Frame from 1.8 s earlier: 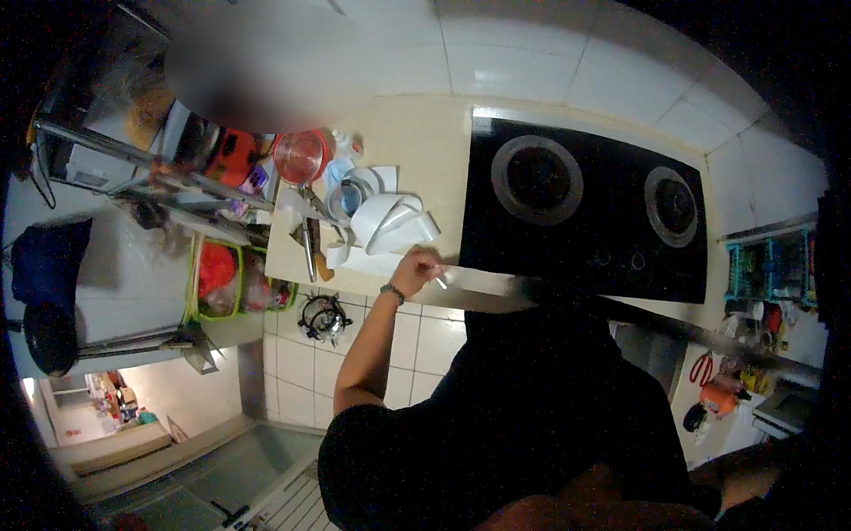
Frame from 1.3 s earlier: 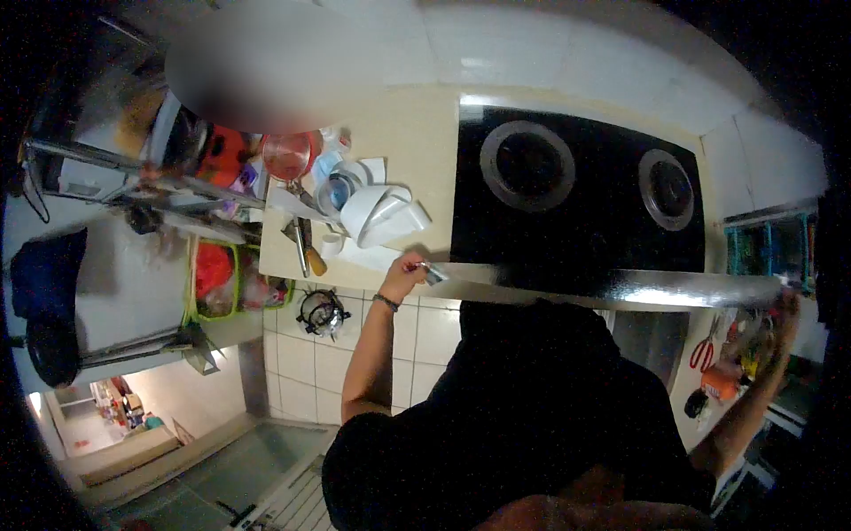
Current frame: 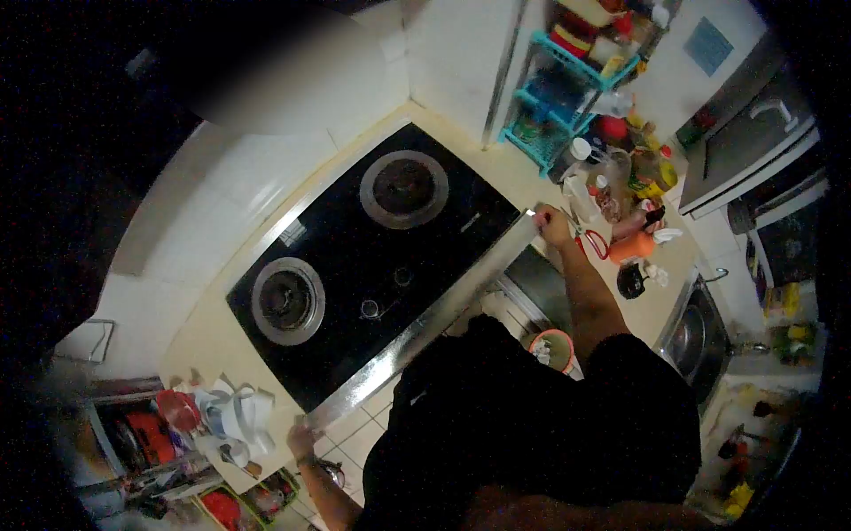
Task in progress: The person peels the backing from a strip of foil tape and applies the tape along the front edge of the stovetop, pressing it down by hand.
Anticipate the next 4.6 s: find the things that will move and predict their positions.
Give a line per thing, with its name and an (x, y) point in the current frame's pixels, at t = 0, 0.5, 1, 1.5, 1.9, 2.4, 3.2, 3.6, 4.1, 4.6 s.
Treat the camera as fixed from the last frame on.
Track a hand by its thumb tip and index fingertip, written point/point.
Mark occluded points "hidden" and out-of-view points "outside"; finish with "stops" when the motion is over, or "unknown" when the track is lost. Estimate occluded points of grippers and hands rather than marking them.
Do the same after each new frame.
silver foil tape strip: (428, 325) (432, 316) (428, 318) (418, 323) (413, 327) (410, 328) (420, 336) (420, 333) (420, 330) (427, 328)
left hand: (305, 425)/(308, 426) (306, 428)/(292, 421) (301, 421)/(286, 417) (305, 420)/(291, 416) (305, 419)/(292, 415) (306, 416)/(303, 417) (316, 429)/(310, 430) (314, 425)/(307, 429) (307, 424)/(302, 424) (301, 428)/(301, 431)

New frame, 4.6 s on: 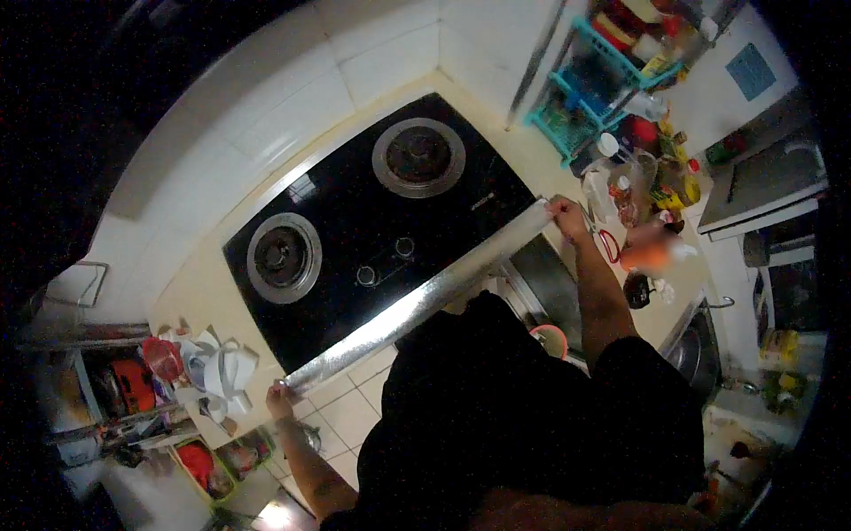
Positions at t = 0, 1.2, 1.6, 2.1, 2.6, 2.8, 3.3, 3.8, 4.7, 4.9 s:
silver foil tape strip: (425, 300) (411, 309) (423, 305) (422, 306) (411, 308) (409, 310) (408, 310) (417, 305) stops

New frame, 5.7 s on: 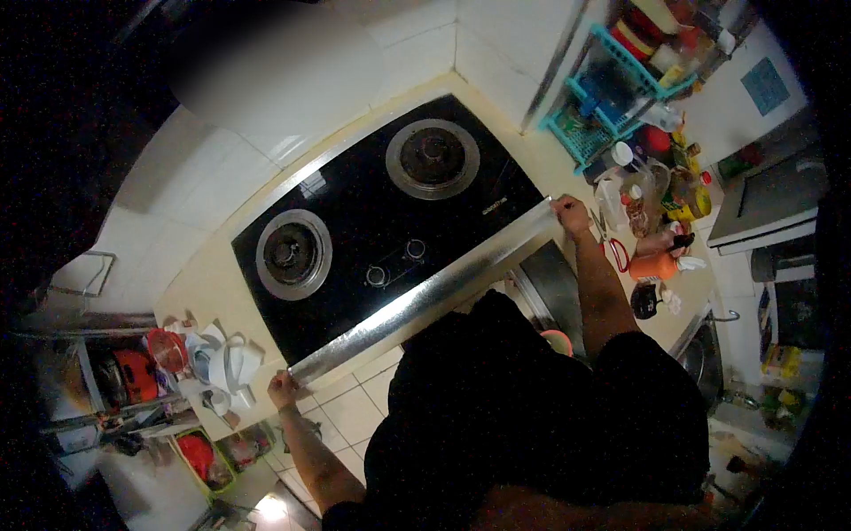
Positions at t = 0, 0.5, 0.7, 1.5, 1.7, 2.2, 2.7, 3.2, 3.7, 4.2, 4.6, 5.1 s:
silver foil tape strip: (427, 293) (423, 304) (419, 303) (424, 307) (422, 309) (421, 309) (428, 307) (406, 320) (409, 319) (409, 318) (412, 314) (418, 312)
left hand: (284, 369)/(287, 377) (286, 371)/(291, 379) (287, 369)/(291, 378) (283, 385)/(287, 390) (284, 384)/(288, 389) (289, 386)/(286, 386) (288, 382)/(284, 388) (287, 380)/(281, 378) (415, 357)/(399, 325) (412, 350)/(389, 322) (387, 360)/(358, 339) (361, 368)/(330, 353)
right hand: (553, 201)/(558, 209) (567, 202)/(567, 208) (568, 199)/(573, 209) (552, 208)/(556, 213) (552, 206)/(555, 211) (552, 209)/(556, 208) (553, 196)/(557, 200) (519, 220)/(517, 211) (436, 337)/(411, 324) (428, 337)/(411, 309) (463, 310)/(454, 278) (509, 266)/(498, 232)

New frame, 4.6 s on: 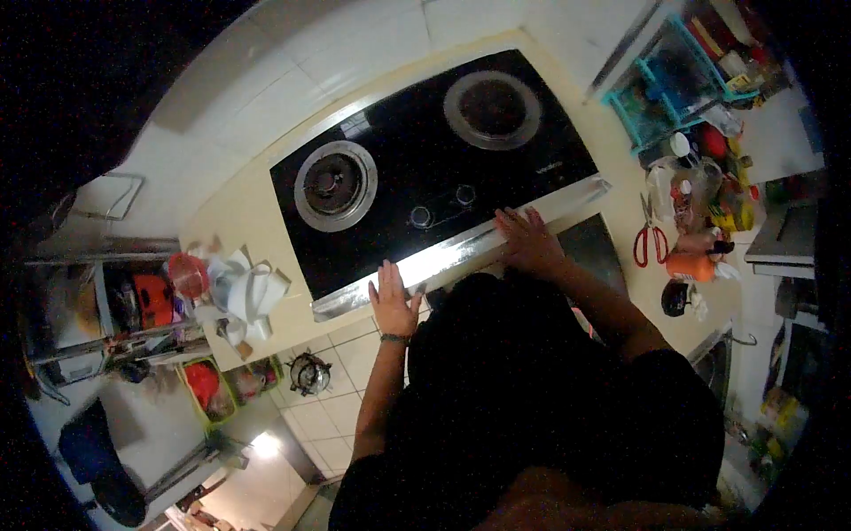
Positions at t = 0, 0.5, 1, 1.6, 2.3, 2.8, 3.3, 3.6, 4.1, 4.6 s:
silver foil tape strip: (453, 250) (460, 248) (472, 244) (473, 242) (471, 242) (454, 249) (458, 249) (468, 246) (457, 251) (457, 250)
left hand: (419, 292)/(394, 265) (390, 296)/(362, 276) (377, 303)/(345, 289) (352, 303)/(321, 297) (314, 306)/(303, 310) (316, 314)/(319, 319) (326, 311)/(322, 312) (311, 310)/(311, 321) stops
right hand: (504, 257)/(502, 222) (556, 223)/(552, 187) (561, 236)/(562, 196) (589, 204)/(593, 171) (615, 187)/(618, 175) (606, 178)/(613, 179) (603, 188)/(611, 190) stops

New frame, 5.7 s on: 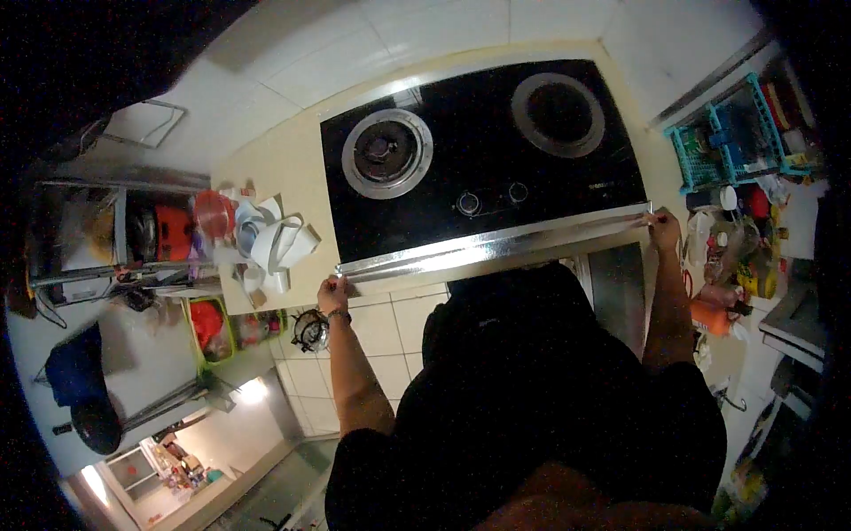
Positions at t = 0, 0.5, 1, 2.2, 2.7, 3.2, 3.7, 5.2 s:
left hand: (343, 276)/(340, 282) (336, 282)/(321, 286) (477, 282)/(481, 260) (396, 278)/(389, 268) (355, 283)/(349, 275) (466, 273)/(467, 257) (388, 282)/(385, 270) (571, 268)/(585, 239)
right hand: (650, 213)/(656, 219) (659, 211)/(665, 211) (506, 268)/(494, 259) (598, 248)/(590, 232) (651, 231)/(650, 217) (523, 260)/(512, 248) (558, 256)/(544, 245) (641, 244)/(651, 226)

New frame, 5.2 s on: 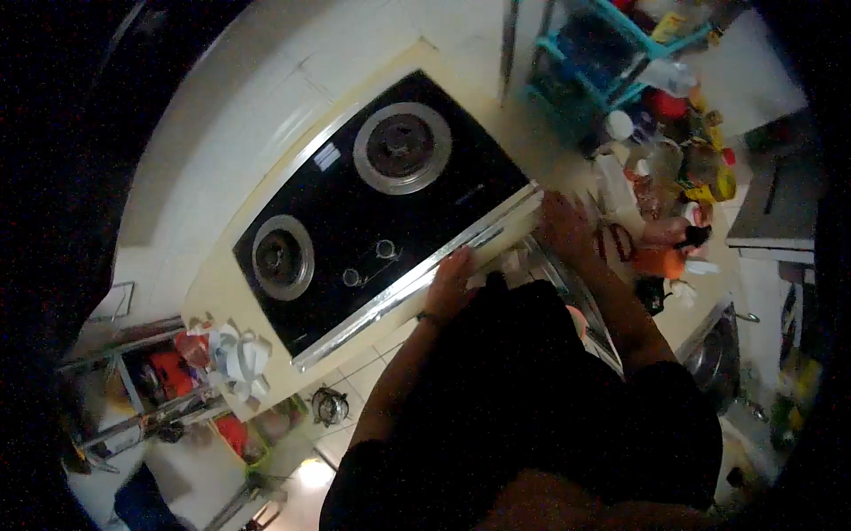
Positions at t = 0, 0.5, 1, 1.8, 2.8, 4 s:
left hand: (475, 286)/(473, 255) (441, 310)/(420, 284) (377, 341)/(349, 329) (318, 365)/(297, 363) (304, 348)/(287, 350) (304, 369)/(292, 369)
right hand: (542, 226)/(543, 203) (471, 281)/(455, 258) (408, 326)/(377, 322) (377, 353)/(346, 339) (532, 206)/(532, 177) (475, 216)/(473, 195)

